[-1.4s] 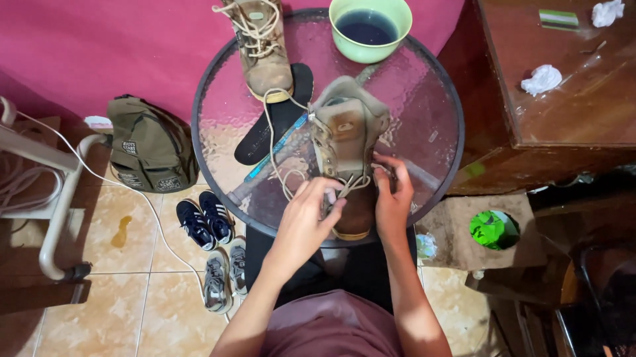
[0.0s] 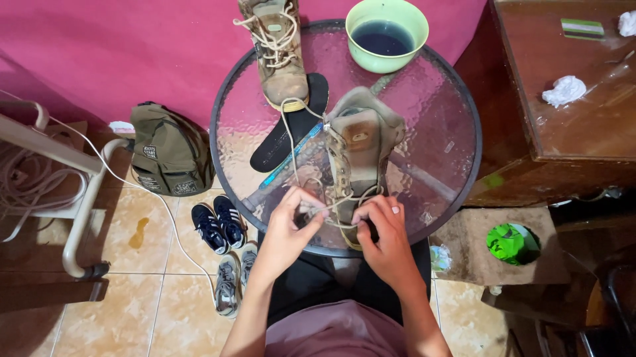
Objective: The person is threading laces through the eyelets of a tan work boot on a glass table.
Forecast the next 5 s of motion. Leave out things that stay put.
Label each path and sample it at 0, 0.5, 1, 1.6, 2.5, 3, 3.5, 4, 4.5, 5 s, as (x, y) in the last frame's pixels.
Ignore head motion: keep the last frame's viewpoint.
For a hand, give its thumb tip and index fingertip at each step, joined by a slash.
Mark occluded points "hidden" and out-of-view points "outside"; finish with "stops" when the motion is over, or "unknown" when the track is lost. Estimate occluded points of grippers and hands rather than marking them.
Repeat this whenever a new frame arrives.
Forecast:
beige boot lace: (340, 205) (347, 201) (351, 200) (336, 220) (328, 222) (328, 221) (334, 220) (334, 213) (335, 212) (341, 190)
left hand: (323, 216)/(321, 209) (331, 196)/(340, 185) (337, 190)/(343, 188) (97, 156)/(104, 122) (305, 191)/(312, 186) (267, 179)/(270, 174) (312, 235)/(316, 222) (310, 237)/(315, 219) (299, 202)/(299, 197) (285, 183)/(287, 175)
right hand: (359, 222)/(357, 227) (394, 200)/(391, 199) (373, 195)/(387, 182) (380, 192)/(391, 178) (349, 230)/(348, 230) (434, 208)/(435, 207) (355, 238)/(358, 234) (358, 238)/(359, 234) (350, 245)/(354, 235) (448, 192)/(442, 192)

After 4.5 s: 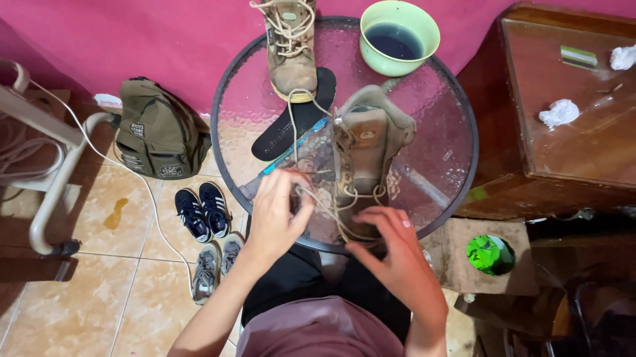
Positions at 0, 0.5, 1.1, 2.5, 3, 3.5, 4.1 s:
beige boot lace: (340, 208) (348, 186) (354, 183) (356, 181) (348, 181) (338, 181) (350, 184)
left hand: (305, 194)/(305, 190) (294, 174)/(297, 166) (334, 187)/(337, 175) (346, 179)/(345, 170) (344, 183)/(346, 174) (199, 124)/(194, 127) (337, 183)/(334, 177)
right hand: (352, 242)/(356, 232) (451, 198)/(445, 197) (422, 192)/(437, 173) (370, 182)/(371, 179) (356, 181)/(357, 177) (374, 197)/(375, 186) (377, 197)/(377, 189)

